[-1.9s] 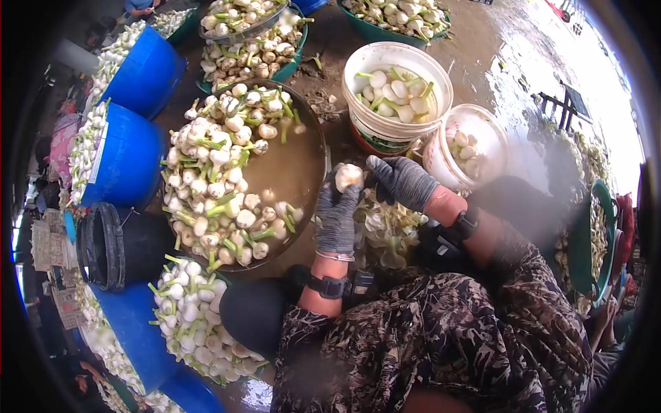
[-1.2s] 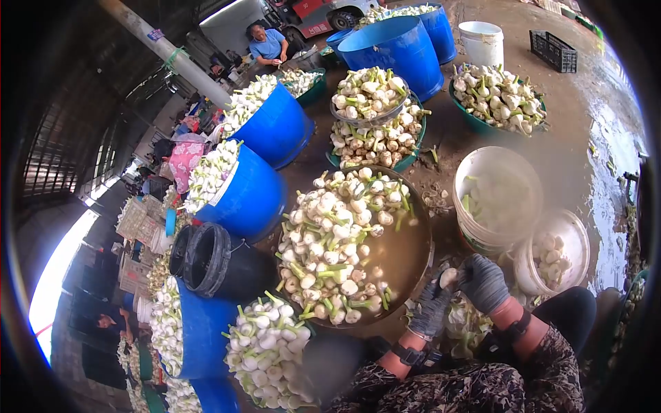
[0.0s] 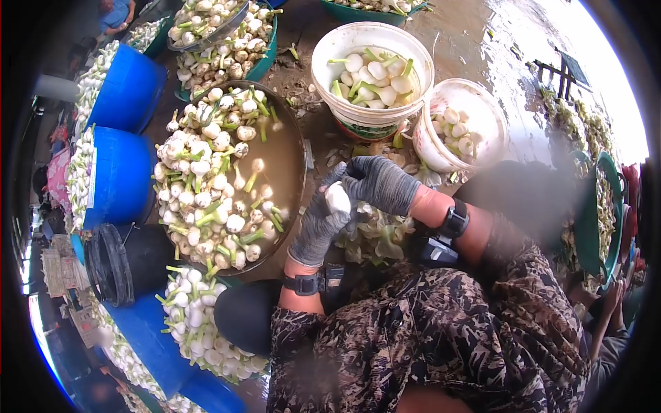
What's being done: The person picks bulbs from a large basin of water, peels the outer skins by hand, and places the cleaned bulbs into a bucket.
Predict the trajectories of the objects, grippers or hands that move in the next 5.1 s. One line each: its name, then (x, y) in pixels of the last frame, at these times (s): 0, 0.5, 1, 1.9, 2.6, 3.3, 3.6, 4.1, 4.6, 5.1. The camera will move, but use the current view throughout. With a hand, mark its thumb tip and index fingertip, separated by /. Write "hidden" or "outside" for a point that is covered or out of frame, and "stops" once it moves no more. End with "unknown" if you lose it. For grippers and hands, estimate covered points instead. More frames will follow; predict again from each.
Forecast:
white garlic bulb with green stem: (337, 198) (333, 189) (343, 185) hidden hidden hidden hidden hidden hidden hidden
white garlic bulb with green stem: hidden hidden hidden hidden (322, 179) (329, 180) (322, 193) (332, 200) (340, 202) (339, 196)
left hand: (352, 203)/(341, 169) (339, 198)/(326, 166) (359, 191)/(350, 167) (252, 219)/(251, 208) (323, 184)/(317, 168) (334, 188)/(318, 170) (314, 200)/(321, 171) (342, 205)/(338, 175) (356, 212)/(350, 180) (343, 203)/(335, 172)
right hand: (343, 188)/(348, 183) (344, 177)/(348, 177) (343, 193)/(342, 179) (257, 187)/(265, 184) (339, 190)/(329, 154) (349, 166)/(354, 166) (369, 143)/(372, 135) (348, 190)/(349, 183) (351, 191)/(355, 184) (352, 186)/(357, 179)

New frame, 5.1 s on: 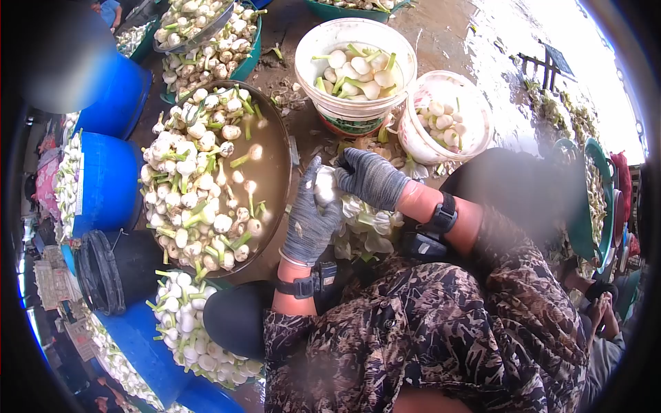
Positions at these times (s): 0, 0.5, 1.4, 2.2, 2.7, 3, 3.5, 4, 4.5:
white garlic bulb with green stem: (250, 187) (250, 187) (250, 187) (250, 175) (309, 173) (316, 177) (302, 188) (324, 200) (324, 198)
left hand: (329, 193)/(320, 162) (335, 190)/(330, 171) (295, 183)/(296, 169) (230, 216)/(229, 206) (306, 178)/(300, 165) (325, 182)/(313, 167) (307, 192)/(297, 163) (336, 208)/(327, 168) (330, 210)/(321, 164)
right hand: (338, 177)/(343, 169) (345, 169)/(347, 163) (403, 94)/(412, 83) (252, 190)/(248, 169) (331, 168)/(330, 162) (335, 171)/(340, 166) (329, 175)/(321, 161) (332, 190)/(331, 179) (328, 181)/(331, 176)

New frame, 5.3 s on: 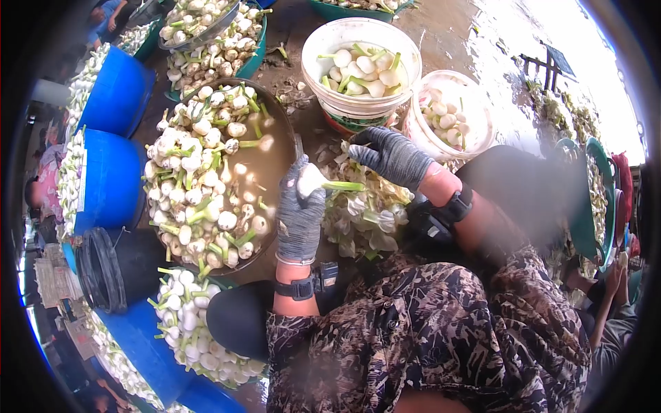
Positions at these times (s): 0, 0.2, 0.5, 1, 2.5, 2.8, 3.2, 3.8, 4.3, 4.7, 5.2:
white garlic bulb with green stem: (311, 182) (326, 182) (320, 181) (326, 180) hidden hidden hidden hidden hidden hidden hidden
white garlic bulb with green stem: hidden hidden hidden hidden hidden hidden (238, 171) (311, 164) (312, 169) (311, 175) (330, 190)
left hand: (317, 188)/(303, 161) (332, 188)/(316, 160) (315, 194)/(308, 169) (328, 186)/(319, 164) (298, 186)/(289, 174) (243, 208)/(240, 196) (235, 212)/(234, 203) (312, 170)/(302, 158) (305, 178)/(302, 158) (308, 172)/(324, 156) (340, 198)/(335, 173)
right hand: (352, 155)/(362, 147) (333, 190)/(341, 176) (362, 160)/(365, 153) (336, 180)/(338, 169) (370, 92)/(359, 103) (253, 173)/(262, 171) (238, 184)/(234, 165) (338, 158)/(336, 152) (352, 137)/(356, 135) (334, 171)/(334, 165) (335, 178)/(343, 174)

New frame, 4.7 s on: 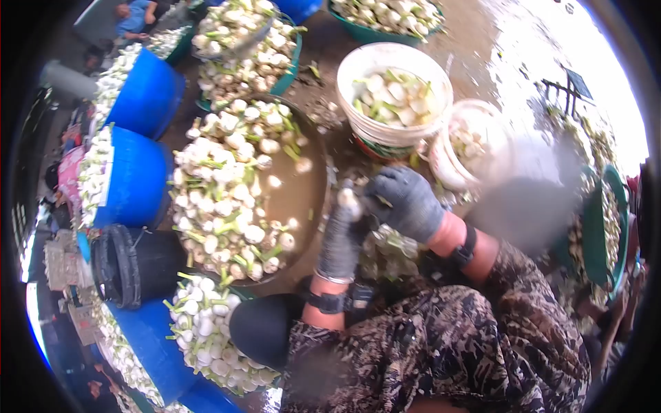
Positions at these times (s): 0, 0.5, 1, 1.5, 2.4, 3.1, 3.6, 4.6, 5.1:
white garlic bulb with green stem: (348, 201) (364, 216) (363, 218) (347, 209) (357, 199) (337, 198) (352, 197) hidden hidden
large garlic bulb with thick green stem: (303, 164) (303, 164) (303, 164) (303, 164) (303, 164) (303, 164) (303, 164) (303, 164) (300, 182)
left hand: (345, 198)/(359, 183) (373, 225)/(369, 200) (384, 234)/(371, 192) (344, 205)/(348, 185) (350, 200)/(353, 188) (315, 200)/(324, 186) (347, 204)/(347, 191) (321, 213)/(318, 199) (297, 218)/(290, 207)
right hand: (371, 200)/(371, 195) (370, 205)/(377, 202) (369, 197)/(369, 201) (386, 165)/(381, 169) (378, 177)/(378, 161) (389, 226)/(388, 210) (371, 198)/(378, 192) (319, 164)/(318, 158) (307, 188)/(302, 173)

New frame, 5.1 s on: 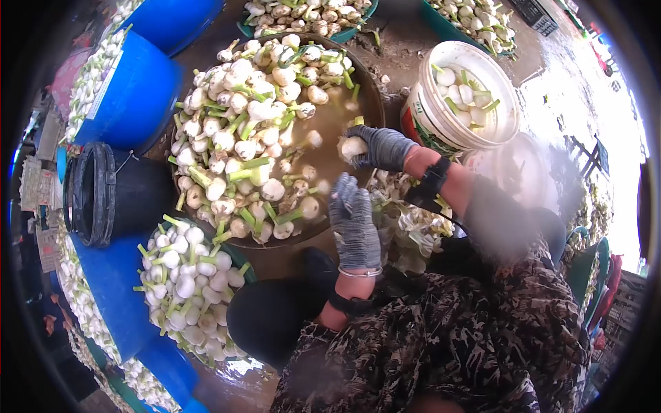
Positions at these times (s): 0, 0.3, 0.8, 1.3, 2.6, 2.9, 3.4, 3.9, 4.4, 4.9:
large garlic bulb with thick green stem: (352, 148) (422, 180) (435, 190) (430, 186) (436, 205) (435, 212) (438, 209) (436, 204) (449, 202) (479, 109)
left hand: (360, 192)/(348, 175) (412, 187)/(415, 170) (435, 195)/(421, 175) (435, 193)/(420, 172) (446, 216)/(434, 186) (445, 228)/(442, 191) (447, 227)/(441, 191) (444, 218)/(444, 182) (451, 217)/(444, 178) (423, 198)/(399, 167)
right hand: (361, 157)/(357, 138) (426, 197)/(419, 165) (466, 192)/(468, 189) (460, 194)/(463, 191) (456, 211)/(459, 206) (448, 202)/(451, 198) (452, 203)/(458, 197) (449, 205)/(452, 202) (456, 196)/(462, 188) (484, 130)/(465, 138)

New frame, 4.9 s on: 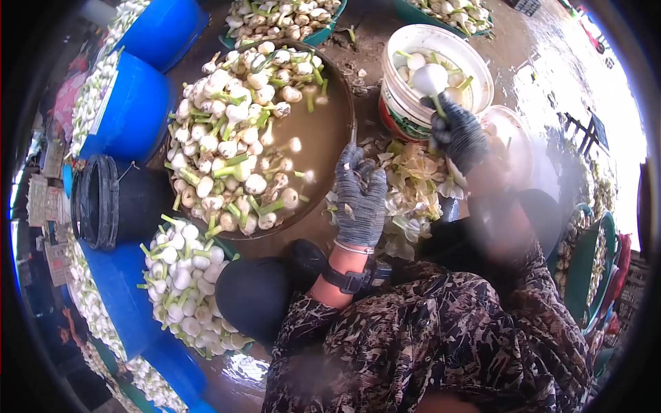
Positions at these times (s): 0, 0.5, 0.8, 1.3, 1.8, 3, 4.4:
white garlic bulb with green stem: hidden hidden (329, 161) (375, 162) (382, 167) (387, 180) (396, 186)
left hand: (379, 172)/(354, 145) (310, 173)/(298, 160) (314, 173)/(305, 164) (381, 163)/(373, 150) (387, 174)/(375, 156) (394, 184)/(393, 168) (409, 197)/(399, 156)
right hand: (436, 98)/(419, 110) (298, 174)/(291, 174) (318, 157)/(315, 150) (404, 159)/(407, 154) (401, 159)/(405, 160) (407, 181)/(408, 171) (408, 184)/(412, 176)

